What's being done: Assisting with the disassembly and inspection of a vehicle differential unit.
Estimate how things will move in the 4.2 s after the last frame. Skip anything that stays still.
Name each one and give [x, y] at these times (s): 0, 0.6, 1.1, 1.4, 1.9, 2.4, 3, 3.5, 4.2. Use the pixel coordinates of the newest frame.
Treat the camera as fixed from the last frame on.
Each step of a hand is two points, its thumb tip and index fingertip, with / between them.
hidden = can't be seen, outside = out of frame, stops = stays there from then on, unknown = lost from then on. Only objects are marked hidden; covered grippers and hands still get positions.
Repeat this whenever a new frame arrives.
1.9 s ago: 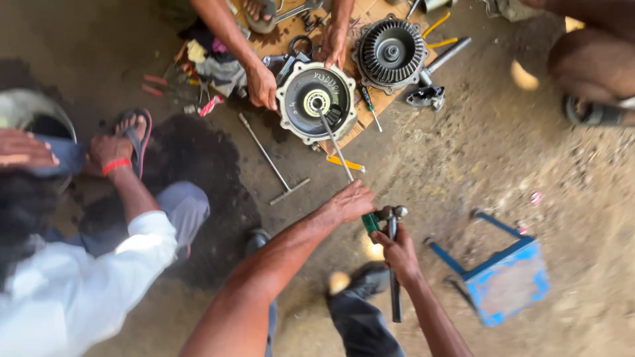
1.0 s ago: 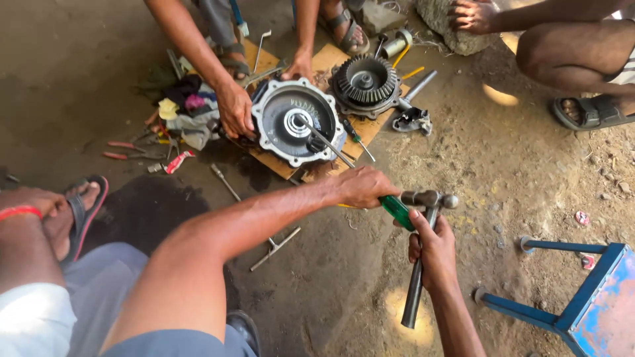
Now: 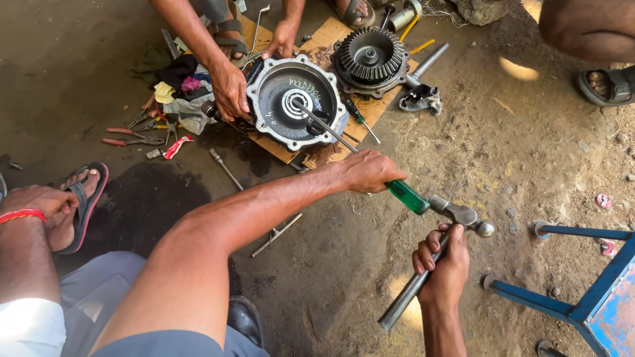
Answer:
long green-handled screwdriver: [363, 158] [363, 147] [358, 148] [354, 148] [349, 144] [354, 150] [322, 27] [260, 10] hidden
ball-peen hammer: [433, 260] [435, 260] [436, 259] [421, 252] [436, 260] [425, 264] [413, 252] [375, 139] [366, 71]
left hand: [391, 181]/[391, 179] [394, 168]/[394, 164] [386, 166]/[385, 166] [383, 163]/[381, 166] [379, 159]/[383, 159] [379, 164]/[382, 167] [374, 12]/[374, 9] outside unknown
right hand: [461, 230]/[442, 230] [478, 235]/[452, 232] [468, 218]/[451, 229] [465, 222]/[446, 231] [465, 219]/[443, 230] [473, 241]/[447, 245] [453, 213]/[433, 222] [370, 95]/[365, 101] [345, 44]/[344, 48]

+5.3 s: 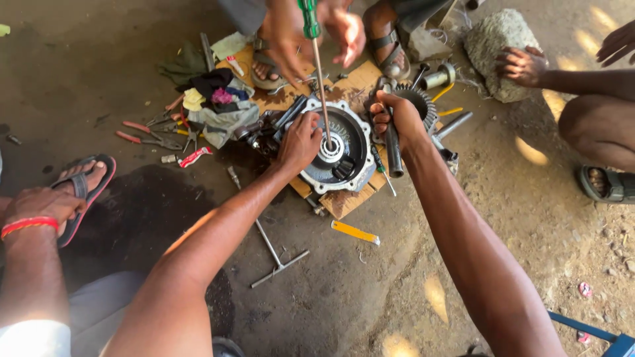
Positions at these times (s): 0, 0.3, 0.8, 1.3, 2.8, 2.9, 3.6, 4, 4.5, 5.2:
ball-peen hammer: [390, 124] [368, 109] [375, 97] hidden hidden hidden [247, 40] stops
left hand: [318, 129]/[317, 117] [310, 119]/[307, 106] [301, 121]/[288, 107] [292, 131]/[280, 128] [298, 149]/[284, 160] [300, 151]/[284, 157] [278, 152]/[266, 153] [289, 157]/[275, 163] [280, 151]/[280, 154] [284, 150]/[290, 151]
right hand: [379, 94]/[380, 100] [357, 83]/[358, 87] [370, 55]/[369, 53] [370, 155]/[382, 154] [377, 161]/[374, 158] [383, 144]/[382, 144] [426, 172]/[417, 183] [438, 173]/[435, 179] [518, 111]/[514, 117] [267, 161]/[254, 159]

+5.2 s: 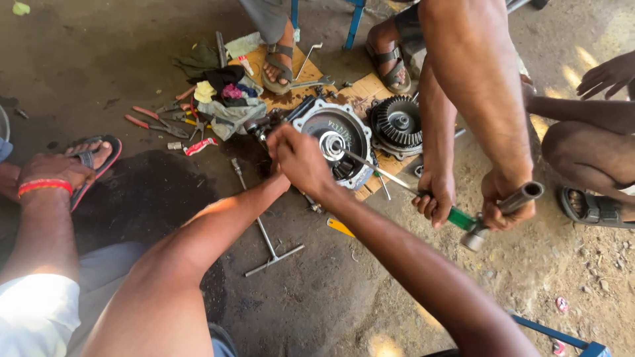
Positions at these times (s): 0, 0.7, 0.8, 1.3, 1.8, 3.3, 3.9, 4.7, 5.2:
steel ball bearing: [332, 146] [332, 146] [325, 156] [346, 137] [461, 185] [410, 152] [461, 151] [449, 155] [400, 164]
left hand: [295, 147]/[300, 149] [298, 148]/[296, 159] [299, 150]/[297, 160] [309, 142]/[297, 152] [358, 149]/[363, 147] [322, 149]/[319, 154] [323, 159]/[324, 158] [318, 173]/[324, 159] [319, 173]/[324, 154]
right hand: [285, 149]/[273, 148] [341, 154]/[333, 138] [342, 155]/[332, 143] [354, 132]/[352, 120] [411, 163]/[394, 154] [414, 184]/[393, 175] [420, 176]/[392, 163] [403, 172]/[383, 165] [364, 174]/[354, 176]

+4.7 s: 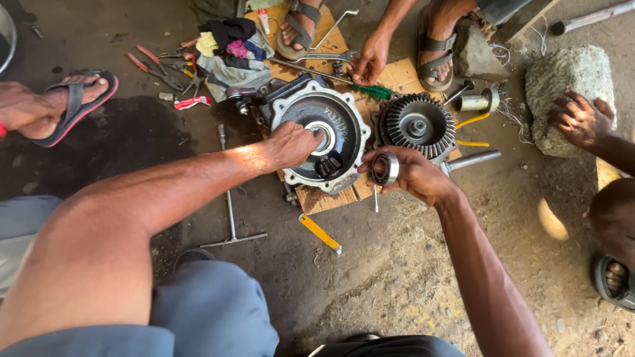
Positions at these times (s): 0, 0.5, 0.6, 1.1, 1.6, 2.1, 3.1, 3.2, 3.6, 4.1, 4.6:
steel ball bearing: [384, 169] [346, 166] [349, 166] [392, 135] [419, 129] [426, 106] [415, 100] [414, 100] [413, 99] [412, 100] [414, 113]
greasy grey rag: [443, 188] [443, 188] [443, 188] [443, 188] [443, 188] [443, 188] [443, 188] [443, 188] [443, 188] [425, 162] [442, 167]
left hand: [305, 146]/[316, 134] [308, 147]/[321, 128] [307, 144]/[321, 129] [388, 141]/[379, 143] [410, 127]/[407, 135] [400, 95]/[399, 98] [409, 94]/[408, 96] [410, 93]/[408, 96] [410, 99]/[410, 90] [407, 112]/[407, 94] [402, 106]/[407, 104]
right hand: [384, 173]/[366, 159] [340, 161]/[332, 161] [343, 160]/[335, 158] [395, 137]/[390, 136] [427, 138]/[424, 137] [434, 111]/[431, 113] [426, 98]/[420, 98] [426, 97]/[420, 98] [445, 97]/[440, 95] [433, 151]/[436, 144] [455, 142]/[453, 139]

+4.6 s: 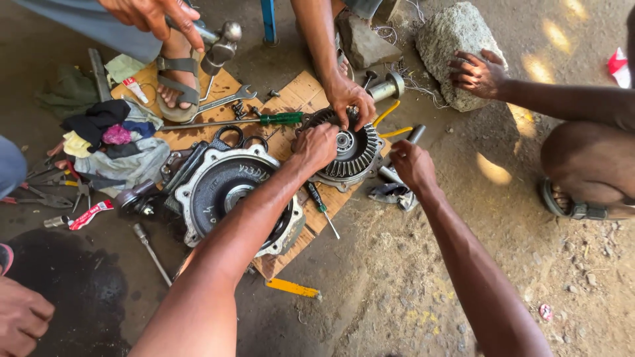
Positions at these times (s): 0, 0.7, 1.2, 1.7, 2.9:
greasy grey rag: [394, 194] [408, 197] [399, 236] [383, 234] [428, 178]
left hand: [329, 137]/[333, 132] [358, 158]/[364, 160] [390, 213]/[389, 210] [406, 190]/[412, 210] [403, 183]/[414, 183]
right hand: [394, 153]/[391, 149] [417, 189]/[417, 190] [419, 212]/[408, 212] [402, 206]/[391, 200] [410, 177]/[410, 171]

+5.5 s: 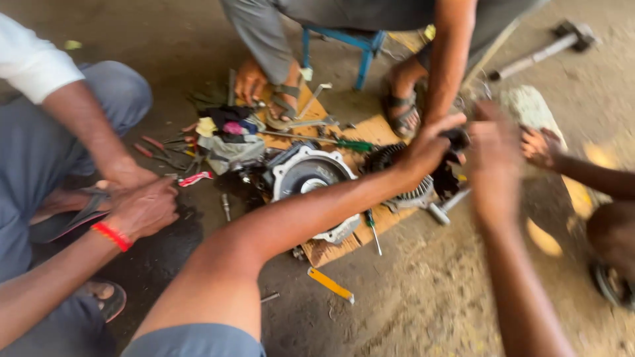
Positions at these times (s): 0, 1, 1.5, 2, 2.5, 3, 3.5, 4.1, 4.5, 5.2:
greasy grey rag: [452, 159] [425, 198] [395, 198] [395, 198] [395, 198] hidden hidden hidden hidden hidden
black and pale yellow cloth: [220, 118] [220, 118] [237, 103] [269, 35] hidden hidden hidden hidden hidden hidden
left hand: [455, 142]/[468, 125] [321, 56]/[324, 51] [244, 112]/[237, 110] [253, 31]/[254, 10] unknown
right hand: [494, 140]/[489, 125] [437, 185]/[436, 191] [428, 203]/[423, 198] [376, 137]/[364, 137] outside unknown

